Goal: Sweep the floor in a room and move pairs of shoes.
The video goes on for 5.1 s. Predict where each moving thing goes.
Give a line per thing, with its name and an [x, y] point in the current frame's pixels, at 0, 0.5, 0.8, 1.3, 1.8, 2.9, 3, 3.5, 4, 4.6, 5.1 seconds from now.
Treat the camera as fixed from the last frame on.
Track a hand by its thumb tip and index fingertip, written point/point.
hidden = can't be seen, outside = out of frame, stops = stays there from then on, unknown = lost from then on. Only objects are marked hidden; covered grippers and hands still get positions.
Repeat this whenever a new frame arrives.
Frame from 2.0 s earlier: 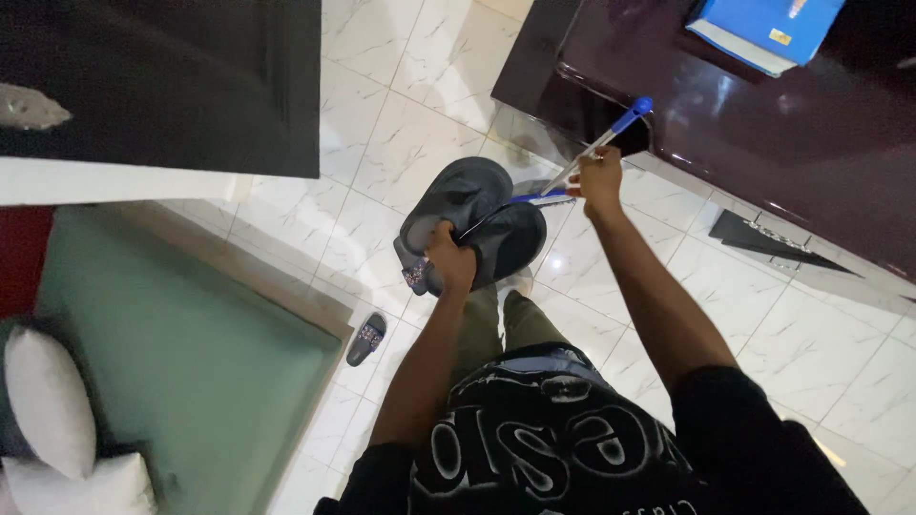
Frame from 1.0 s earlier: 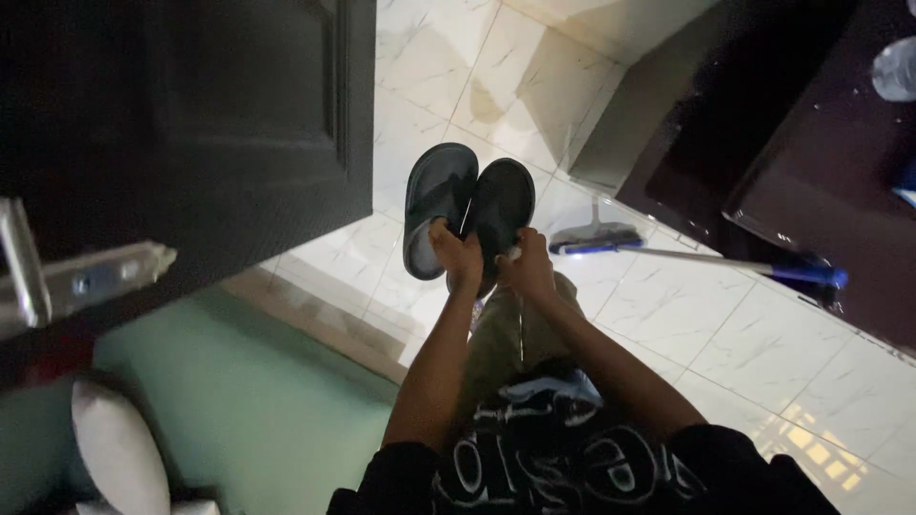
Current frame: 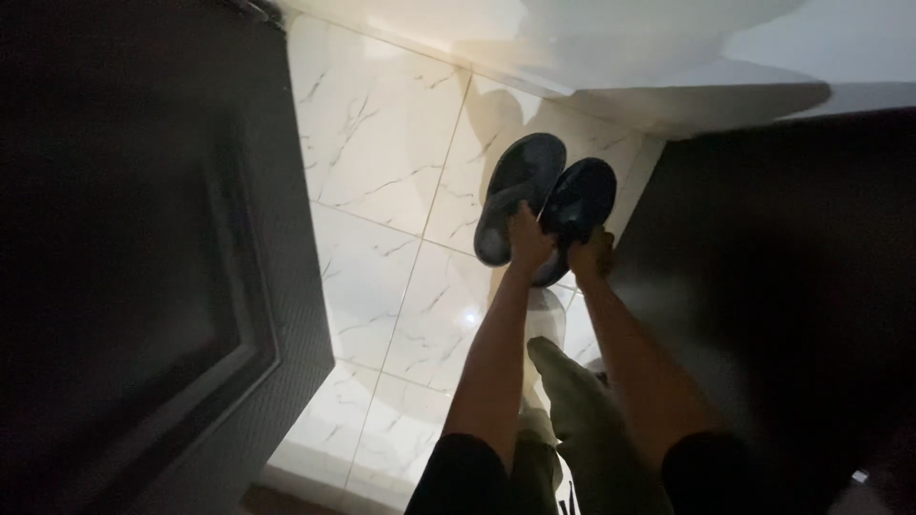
pair of black flip-flops: [545, 205] [581, 186] [581, 184] [572, 180] stops
blue studded slide sandal: [478, 457] [478, 457] [478, 457] [478, 457] [478, 457] [478, 457] [478, 457] [478, 457] [468, 447] [476, 437] outside
left hand: [555, 222]/[528, 199] [602, 213]/[570, 179] [583, 227]/[568, 197] [519, 310]/[508, 292] [533, 459]/[516, 430] outside outside outside outside [443, 506]/[435, 512] outside
right hand: [577, 239]/[593, 231] [601, 209]/[618, 200] [601, 216]/[618, 201] [529, 296]/[553, 274] [531, 433]/[502, 423] outside outside outside [481, 461]/[473, 441] [485, 444]/[477, 429] outside

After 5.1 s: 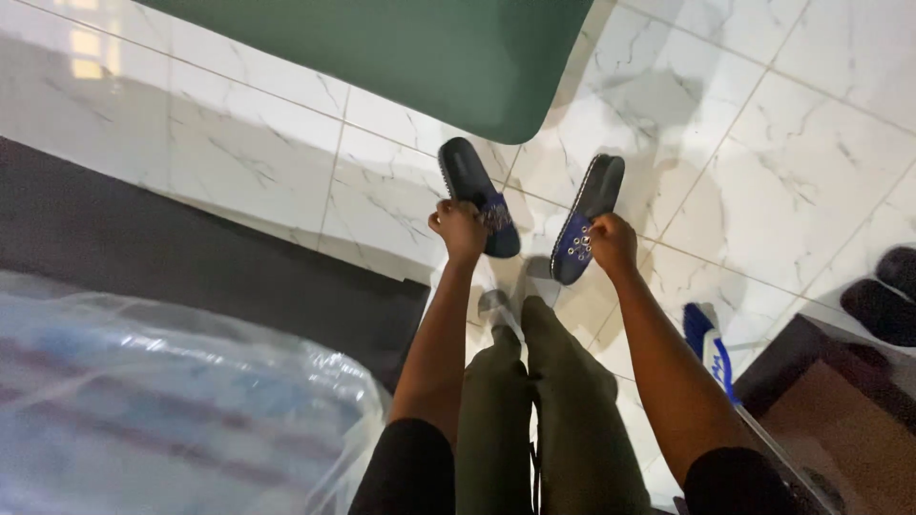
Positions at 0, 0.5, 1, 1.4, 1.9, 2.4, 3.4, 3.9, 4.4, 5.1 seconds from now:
blue studded slide sandal: [479, 197] [523, 327] outside outside outside outside outside outside outside outside
blue studded slide sandal: [587, 219] [639, 339] outside outside outside outside hidden hidden hidden hidden
left hand: [472, 221]/[473, 216] [505, 350]/[509, 346] outside outside outside outside outside outside outside outside
right hand: [595, 224]/[596, 223] [623, 322]/[633, 318] outside/[667, 468] outside outside outside outside outside outside outside

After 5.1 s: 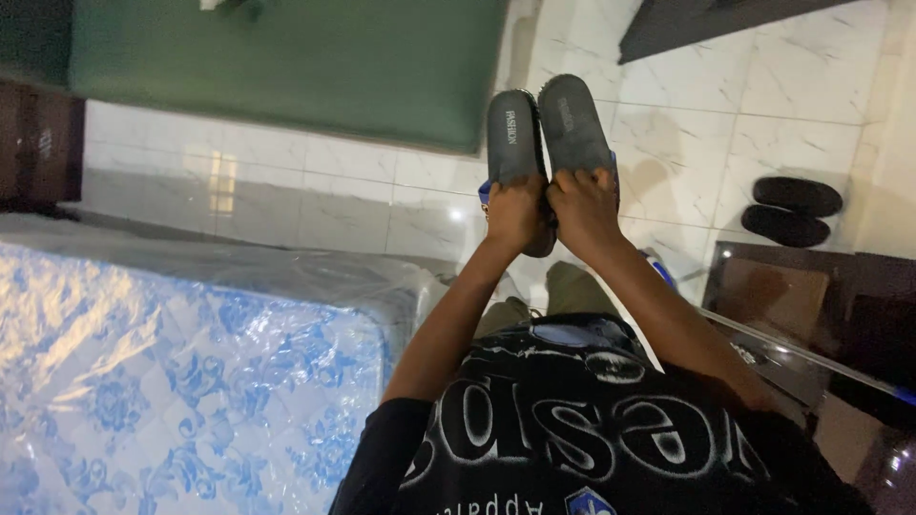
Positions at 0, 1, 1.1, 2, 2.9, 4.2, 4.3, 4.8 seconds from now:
blue studded slide sandal: [517, 164] [716, 128] [731, 132] [759, 104] [860, 133] [782, 185] [782, 186] [793, 179]
blue studded slide sandal: [578, 154] [866, 67] [869, 47] [832, 62] [832, 94] [787, 153] [791, 155] [799, 150]
left hand: [552, 210]/[541, 192] [766, 129]/[769, 128] [780, 109]/[770, 120] [774, 92]/[765, 96] [807, 114]/[799, 121] [784, 167]/[778, 174] [784, 168]/[774, 174] [774, 150]/[765, 155]
right hand: [562, 207]/[555, 200] [827, 126]/[847, 98] [846, 128]/[876, 104] [812, 108]/[823, 106] [845, 147]/[854, 152] [754, 174]/[757, 182] [753, 173]/[752, 181] [751, 188]/[753, 186]

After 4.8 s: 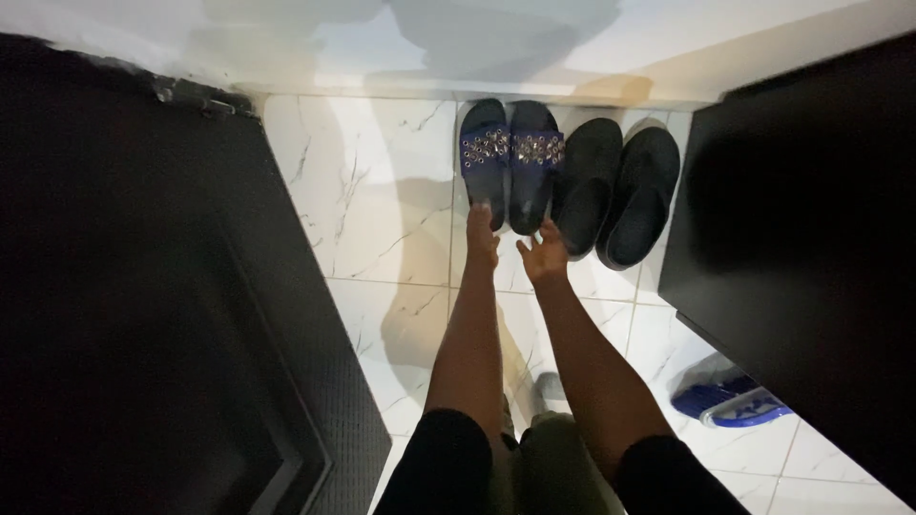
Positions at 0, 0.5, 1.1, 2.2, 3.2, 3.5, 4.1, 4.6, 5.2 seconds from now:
blue broom with metal handle: [737, 405] [737, 405] [737, 405] outside [862, 428] [759, 440] [474, 288] [419, 186] [346, 207]
left hand: [485, 196]/[488, 196] [559, 311]/[525, 281] outside unknown
right hand: [547, 224]/[542, 212] [548, 286]/[519, 282] outside outside outside outside outside [375, 405]/[385, 412] outside

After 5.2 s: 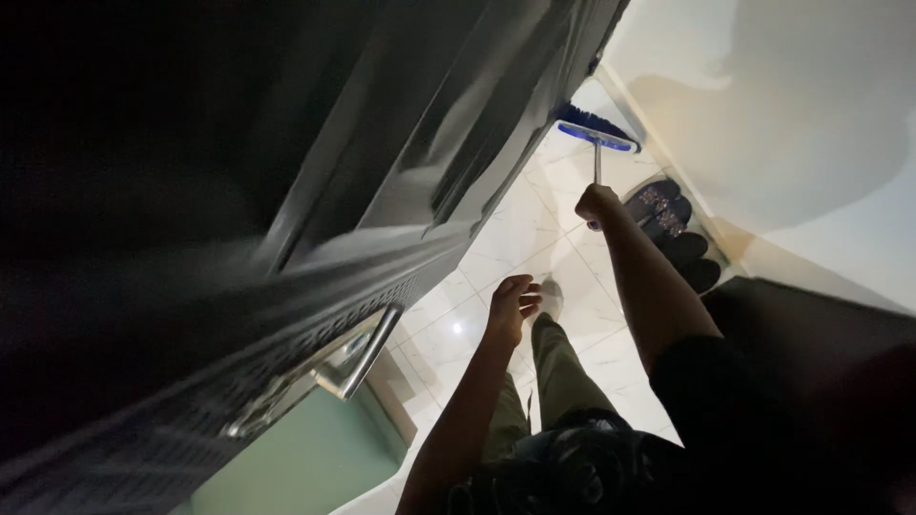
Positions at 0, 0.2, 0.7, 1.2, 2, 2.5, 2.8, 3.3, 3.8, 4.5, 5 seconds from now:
blue broom with metal handle: [597, 162] [567, 207] [509, 323] [546, 304] [590, 427] [608, 475] [642, 492] outside outside [601, 507] [586, 502]
black door with silver handle: [258, 200] [258, 200] [258, 200] [319, 240] [481, 340] [613, 434] [657, 452] [672, 461] [678, 439] [736, 440] [736, 440]
left hand: [525, 279]/[529, 278] [494, 299]/[500, 298] [401, 317]/[409, 310] [376, 307]/[328, 280] [519, 395]/[466, 367] [648, 471]/[570, 425] [684, 492]/[617, 434] [747, 514]/[739, 479] [665, 501]/[666, 451] [566, 510]/[569, 472] [539, 506]/[543, 472]
right hand: [576, 199]/[577, 202] [558, 243]/[560, 245] [552, 350]/[553, 344] [557, 356]/[559, 357] [623, 489]/[620, 494] outside outside outside outside outside outside

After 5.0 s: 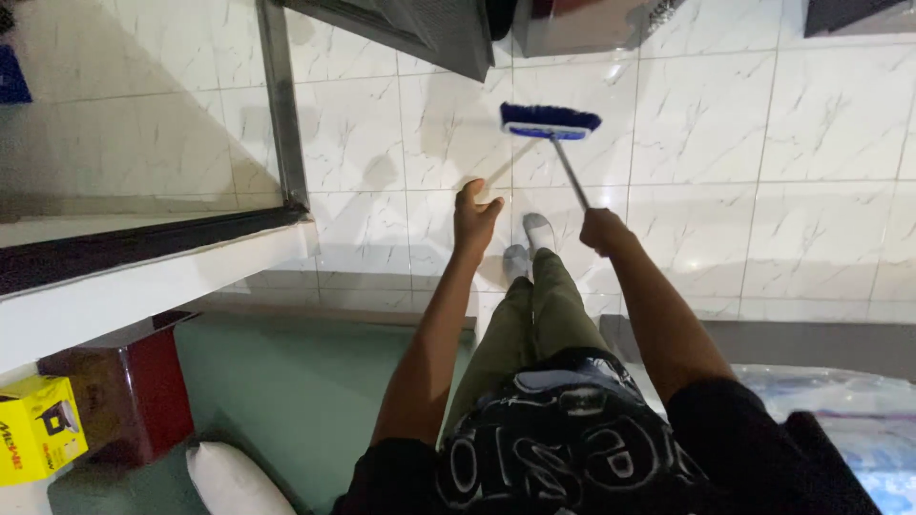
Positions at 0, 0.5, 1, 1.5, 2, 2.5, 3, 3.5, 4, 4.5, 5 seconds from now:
blue broom with metal handle: [568, 170] [658, 174] [814, 43] [789, 39] [788, 40] [701, 114] [656, 147] [634, 122] [587, 174] [687, 134] [594, 221]
left hand: [502, 200]/[482, 179] [611, 213]/[596, 190] [715, 146]/[692, 129] [696, 149]/[675, 135] [692, 159]/[672, 144] [632, 202]/[614, 186] [573, 225]/[559, 209] [552, 231]/[539, 217] [555, 233]/[541, 221] [546, 239]/[533, 226] [555, 246]/[541, 234]
right hand: [590, 230]/[595, 232] [690, 245]/[685, 252] [812, 120]/[811, 126] [806, 96]/[800, 104] [812, 98]/[808, 109] [689, 179]/[692, 181] [689, 202]/[689, 208] [643, 175]/[647, 179] [619, 228]/[620, 226] [698, 199]/[703, 201] [621, 239]/[624, 244]

